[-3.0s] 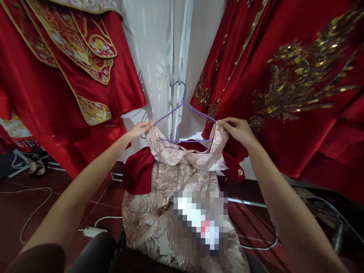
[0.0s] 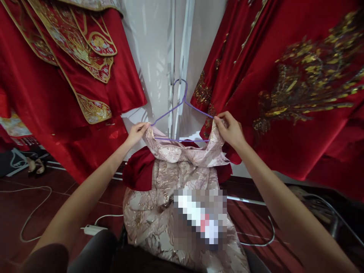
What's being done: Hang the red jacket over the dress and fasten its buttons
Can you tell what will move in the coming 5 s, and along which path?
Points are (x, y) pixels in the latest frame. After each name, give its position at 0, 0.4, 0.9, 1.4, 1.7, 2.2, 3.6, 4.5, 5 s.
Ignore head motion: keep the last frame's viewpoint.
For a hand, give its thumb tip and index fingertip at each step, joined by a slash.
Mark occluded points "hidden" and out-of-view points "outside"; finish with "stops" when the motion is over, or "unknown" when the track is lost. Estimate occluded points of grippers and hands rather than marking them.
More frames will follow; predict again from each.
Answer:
red velvet jacket: (138, 170) (138, 170) (137, 157) (145, 145) (151, 142) (154, 144) (157, 143) (176, 145) (177, 148)
pale pink brocade dress: (179, 196) (178, 195) (178, 195) (178, 195) (178, 197) (177, 197) (169, 211) stops
purple wire hanger: (183, 121) (182, 121) (181, 121) (182, 118) (180, 120) (180, 120) (180, 101) stops
left hand: (148, 126)/(150, 125) (142, 136)/(144, 143) (139, 126)/(138, 129) (152, 103)/(152, 103) (163, 105)/(161, 104) (169, 116)/(166, 119) (166, 120)/(163, 121) (167, 123)/(165, 124) (175, 144)/(178, 136)
right hand: (216, 119)/(215, 120) (213, 120)/(213, 122) (213, 121)/(214, 123) (214, 122)/(215, 124) (211, 123)/(211, 125) (209, 125)/(208, 128) unknown

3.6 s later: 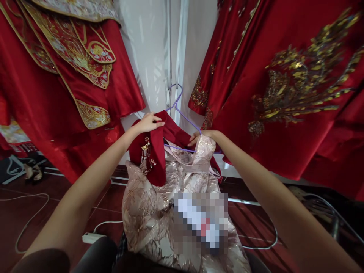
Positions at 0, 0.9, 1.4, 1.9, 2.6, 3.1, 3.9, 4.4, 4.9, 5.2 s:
red velvet jacket: (155, 148) (174, 149) (175, 151) (175, 153) (176, 154) (174, 150) (173, 137) (174, 143) (176, 146) (175, 147)
left hand: (164, 124)/(161, 126) (165, 127)/(163, 128) (173, 148)/(176, 140) (172, 149)/(173, 145) (174, 146)/(175, 145) (173, 144)/(171, 144) stops

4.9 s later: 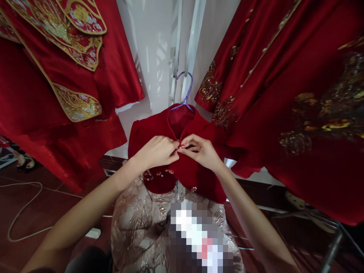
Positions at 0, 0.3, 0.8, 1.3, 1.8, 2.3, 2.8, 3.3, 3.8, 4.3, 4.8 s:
left hand: (176, 152)/(174, 152) (176, 153)/(174, 154) (183, 155)/(183, 154) (177, 165)/(181, 154) (157, 161)/(148, 155) (156, 162)/(152, 155) (158, 162)/(157, 157) (157, 165)/(159, 158) (157, 164)/(157, 157) (156, 163)/(158, 156) (154, 163)/(158, 157)
right hand: (181, 152)/(184, 146) (181, 153)/(184, 146) (184, 151)/(188, 144) (192, 156)/(199, 148) (185, 175)/(182, 164) (221, 172)/(228, 167) (162, 166)/(161, 162) (159, 165)/(160, 158) (161, 161)/(163, 155) (161, 160)/(162, 154) (161, 161)/(161, 156)

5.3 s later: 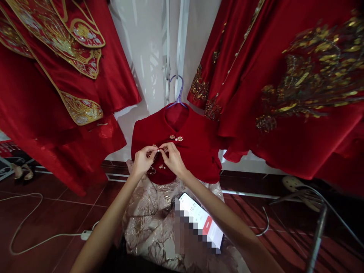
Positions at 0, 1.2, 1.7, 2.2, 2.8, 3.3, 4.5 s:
left hand: (157, 151)/(158, 149) (165, 172)/(167, 170) (167, 174)/(167, 173) (166, 174)/(166, 176) (165, 176)/(169, 169) (166, 175)/(168, 174) (160, 156)/(159, 157)
right hand: (163, 151)/(160, 149) (184, 168)/(184, 166) (169, 170)/(172, 169) (169, 172)/(169, 172) (183, 170)/(180, 169) (176, 175)/(172, 170) (177, 177)/(177, 173)

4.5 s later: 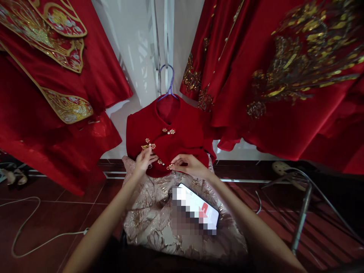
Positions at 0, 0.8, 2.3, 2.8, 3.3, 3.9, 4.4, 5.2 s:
red velvet jacket: (169, 140) (171, 142) (167, 127) (159, 122) (135, 170) (135, 175) stops
pale pink brocade dress: (167, 209) (167, 209) (167, 209) (167, 209) (176, 193) (176, 192) (177, 198) (175, 196)
purple wire hanger: (169, 89) (169, 89) (169, 89) (169, 89) (175, 110) stops
left hand: (154, 149)/(154, 151) (171, 135)/(169, 129) (147, 125)/(144, 104) (131, 121)/(133, 114) (133, 157)/(135, 153) (138, 118)/(140, 124) (154, 141)/(155, 144) (171, 145)/(172, 147)
right hand: (172, 169)/(171, 165) (187, 179)/(183, 175) (172, 118)/(192, 113) (196, 117)/(208, 117) (214, 106)/(215, 112) (217, 104)/(216, 107) (212, 144)/(212, 147) (237, 117)/(233, 117)

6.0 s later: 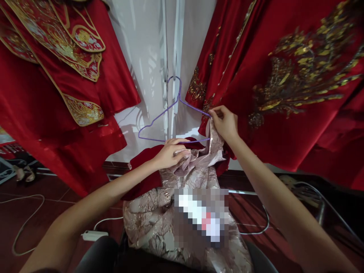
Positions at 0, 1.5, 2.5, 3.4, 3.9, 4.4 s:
red velvet jacket: (142, 179) (142, 179) (146, 174) (147, 151) (155, 141) (148, 143)
left hand: (188, 153)/(188, 156) (141, 133)/(141, 136) (146, 164)/(146, 148) (152, 111)/(150, 112) (172, 103)/(167, 109) (161, 120)/(156, 124)
right hand: (212, 110)/(211, 112) (210, 111)/(219, 108) (210, 110)/(210, 114) (208, 112)/(210, 116) (203, 114)/(204, 122) unknown

